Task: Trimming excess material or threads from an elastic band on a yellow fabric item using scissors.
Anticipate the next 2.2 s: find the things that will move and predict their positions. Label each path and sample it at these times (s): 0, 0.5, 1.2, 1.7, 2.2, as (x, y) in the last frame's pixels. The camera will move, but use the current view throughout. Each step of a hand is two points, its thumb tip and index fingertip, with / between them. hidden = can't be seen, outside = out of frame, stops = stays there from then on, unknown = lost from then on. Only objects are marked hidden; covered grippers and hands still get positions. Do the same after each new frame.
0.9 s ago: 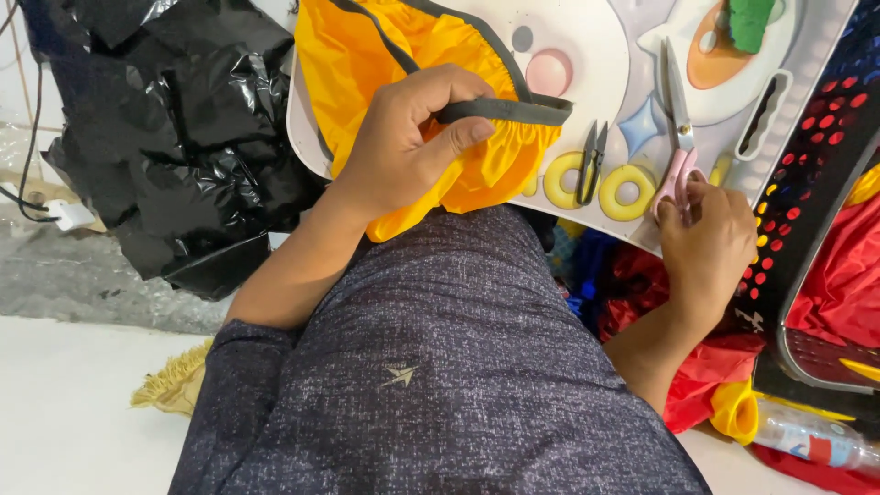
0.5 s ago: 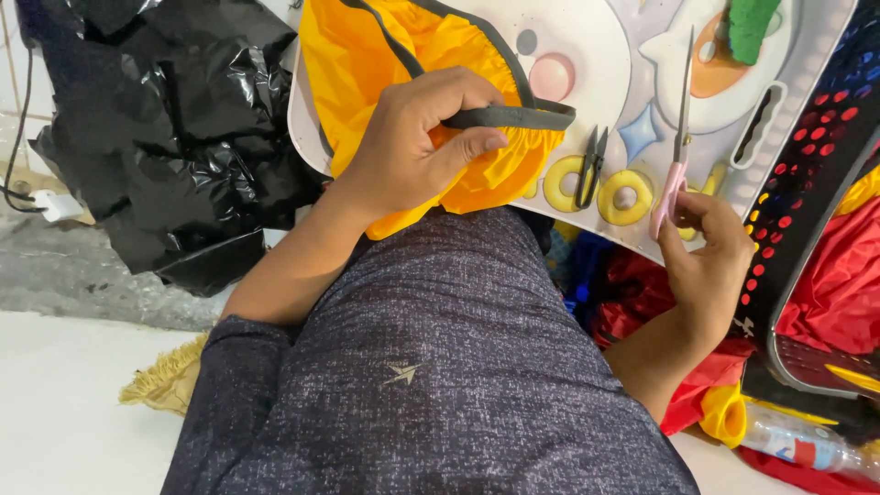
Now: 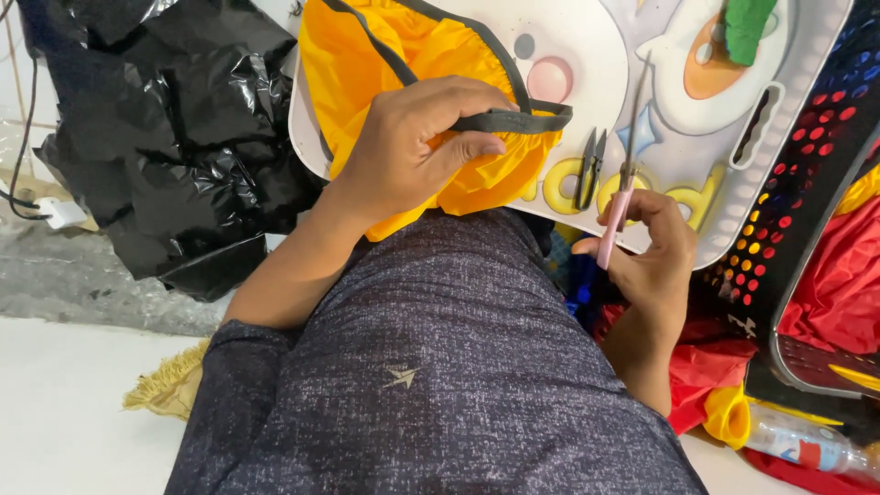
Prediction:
pink-handled scissors: (627, 172) (596, 182) (610, 181) (598, 179) (689, 131)
yellow fabric item with dark elastic band: (424, 63) (422, 69) (414, 72) stops
left hand: (506, 151)/(505, 109) (508, 151)/(498, 112) (499, 148)/(488, 119) (498, 156)/(481, 130) (493, 152)/(486, 127)
right hand: (572, 243)/(620, 203) (602, 224)/(627, 209) (590, 227)/(628, 214) (607, 213)/(631, 203) (657, 197)/(682, 189)

